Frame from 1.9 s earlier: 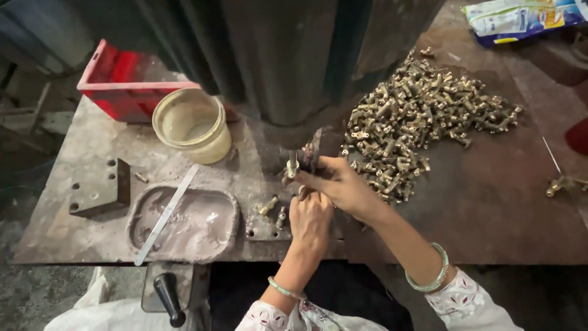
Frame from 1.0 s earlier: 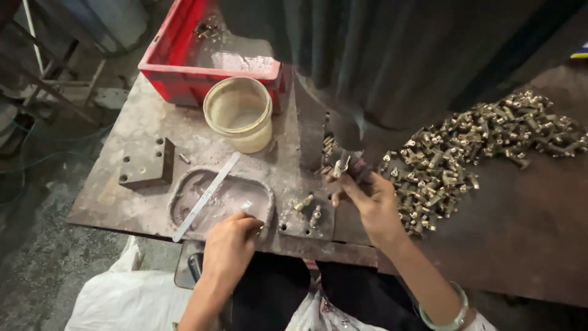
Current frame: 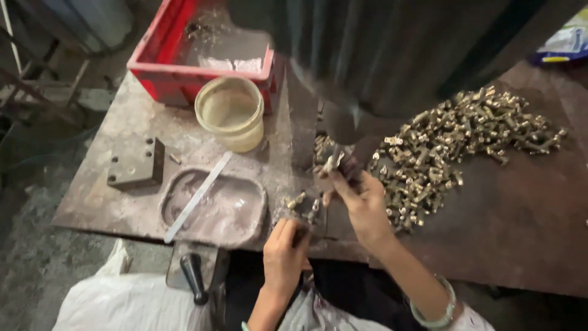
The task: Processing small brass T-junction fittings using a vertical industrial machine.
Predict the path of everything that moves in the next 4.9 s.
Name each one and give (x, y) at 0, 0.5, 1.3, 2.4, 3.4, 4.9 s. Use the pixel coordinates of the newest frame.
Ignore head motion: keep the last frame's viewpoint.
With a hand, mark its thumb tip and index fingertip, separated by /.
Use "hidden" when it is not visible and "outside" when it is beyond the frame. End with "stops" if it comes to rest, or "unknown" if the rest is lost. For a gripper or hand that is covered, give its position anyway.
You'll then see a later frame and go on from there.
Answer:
brass T-junction fitting: (296, 200) hidden hidden (323, 190) (337, 161) (329, 165)
left hand: (309, 235)/(306, 229) (293, 215)/(299, 193) (305, 196)/(307, 185) (323, 202)/(318, 178) (362, 222)/(366, 211) (362, 241)/(368, 225)
right hand: (333, 179)/(325, 175) (333, 174)/(325, 174) (336, 181)/(329, 175) (329, 203)/(326, 189) (339, 173)/(335, 175) (336, 179)/(333, 177)

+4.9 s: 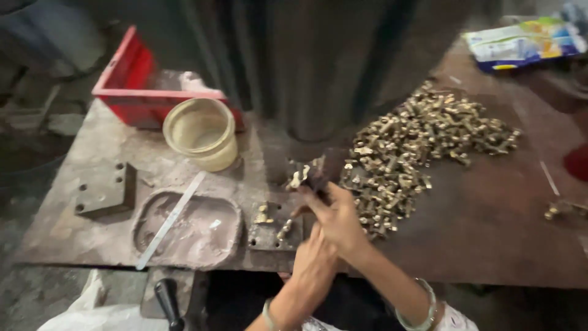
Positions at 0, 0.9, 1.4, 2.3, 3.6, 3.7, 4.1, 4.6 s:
brass T-junction fitting: (299, 177) (295, 181) (293, 182) hidden (323, 263) (324, 266) (325, 274) (331, 277)
brass T-junction fitting: (263, 215) (263, 215) (263, 215) (301, 215) (269, 206) stops
small brass pin: hidden hidden hidden hidden (311, 265) (312, 269) (315, 274) (320, 278)
left hand: (336, 249)/(341, 233) (226, 261)/(225, 252) (269, 254)/(263, 245) (265, 230)/(270, 203) (293, 283)/(287, 265) (293, 287)/(289, 266) (291, 296)/(286, 273) (294, 298)/(293, 277)
right hand: (303, 191)/(300, 188) (299, 193)/(290, 189) (296, 193)/(289, 188) (301, 219)/(296, 208) (342, 267)/(340, 258) (344, 272)/(343, 261) (348, 281)/(351, 256) (351, 283)/(354, 257)

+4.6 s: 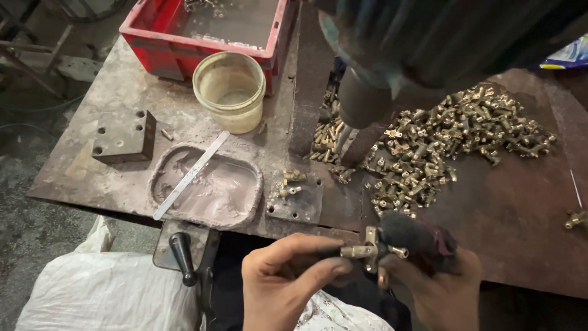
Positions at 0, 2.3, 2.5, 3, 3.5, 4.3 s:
brass T-junction fitting: (371, 250) (436, 212) (475, 208) (530, 226) (509, 227) (516, 191)
small brass pin: (347, 251) (167, 130) stops
left hand: (337, 265)/(336, 245) outside (323, 286)/(315, 283) (428, 225)/(449, 189) (422, 209)/(415, 161) (410, 245)/(420, 218)
right hand: (387, 260)/(392, 234) (449, 224)/(434, 226) (480, 223)/(473, 228) (529, 236)/(512, 218) (495, 226)/(495, 220) (469, 175)/(480, 184)

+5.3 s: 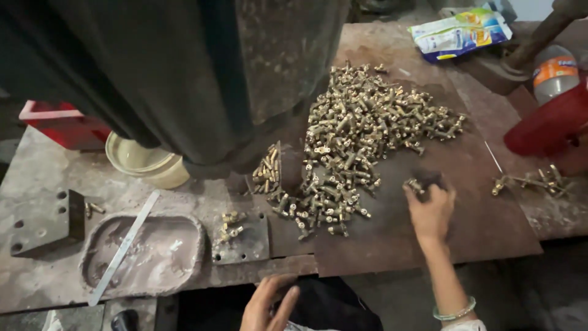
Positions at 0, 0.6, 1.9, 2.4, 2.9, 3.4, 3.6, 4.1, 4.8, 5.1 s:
brass T-junction fitting: (232, 219) (232, 219) (260, 193) (257, 184) (254, 190) (255, 188) (260, 185) (261, 189) (270, 182) (270, 185)
left hand: (295, 291)/(292, 279) (316, 303)/(313, 287) (247, 210)/(233, 190) (237, 234)/(231, 209) (313, 218)/(319, 207) (256, 268)/(264, 238) (250, 273)/(254, 239) (291, 263)/(291, 253) (181, 276)/(184, 271) (181, 277)/(181, 268)
right hand: (405, 188)/(418, 181) (342, 198)/(354, 193) (262, 211)/(256, 202) (250, 200)/(247, 198) (253, 207)/(251, 198) (260, 201)/(251, 201) (260, 201)/(253, 200) (254, 212)/(249, 207) (255, 204)/(249, 201) (259, 204)/(250, 200)

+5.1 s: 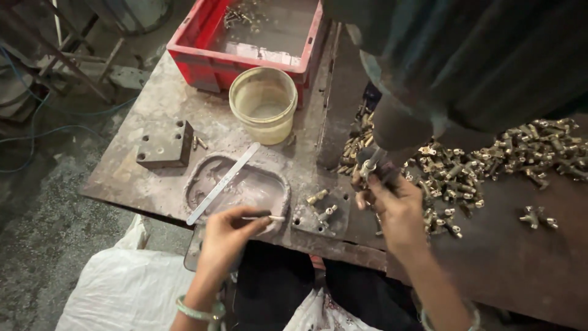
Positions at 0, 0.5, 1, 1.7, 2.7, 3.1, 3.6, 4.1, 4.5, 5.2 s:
brass T-junction fitting: (317, 197) (317, 197) (317, 197) hidden hidden (309, 224) (350, 195) hidden hidden (357, 168)
small brass pin: (275, 218) (314, 224) hidden hidden hidden hidden hidden hidden hidden hidden
left hand: (267, 223)/(267, 214) (308, 237)/(308, 228) (328, 231)/(328, 215) (315, 213)/(318, 191) (360, 197)/(376, 176) (314, 231)/(304, 210) (333, 201)/(347, 184) (281, 194)/(285, 185) (349, 222)/(346, 201) (373, 241)/(381, 226)
right hand: (372, 180)/(362, 174) (366, 178)/(356, 173) (367, 178)/(357, 172) (368, 180)/(357, 177) (370, 186)/(362, 181) (369, 178)/(357, 175) (361, 196)/(355, 187) (367, 240)/(355, 225) (348, 222)/(348, 207) (366, 177)/(360, 176)

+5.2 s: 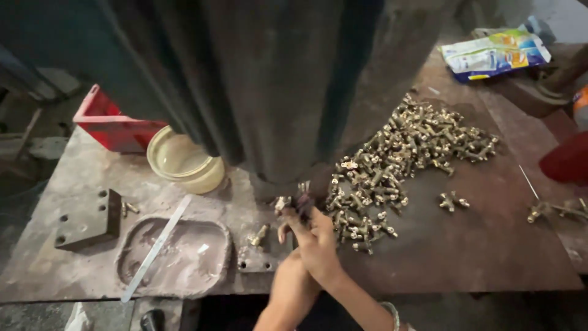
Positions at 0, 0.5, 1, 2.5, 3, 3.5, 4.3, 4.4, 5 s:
brass T-junction fitting: (260, 236) (260, 236) (260, 236) (260, 236) (260, 236) (260, 236) (263, 264) (260, 262) (296, 220)
small brass pin: hidden hidden hidden (213, 279) (270, 276) hidden hidden hidden hidden
left hand: (317, 269)/(321, 252) (346, 240)/(342, 220) (293, 278)/(306, 248) (202, 282)/(203, 274) (268, 289)/(264, 281) (280, 266)/(266, 246) (264, 272)/(255, 253) (264, 272)/(253, 252) (263, 243)/(267, 225)
right hand: (286, 213)/(282, 213) (292, 218)/(284, 210) (300, 213)/(289, 213) (287, 227)/(280, 225) (292, 215)/(282, 220) (292, 210)/(284, 213) (293, 212)/(285, 213) (293, 211)/(284, 211) (303, 229)/(296, 220)

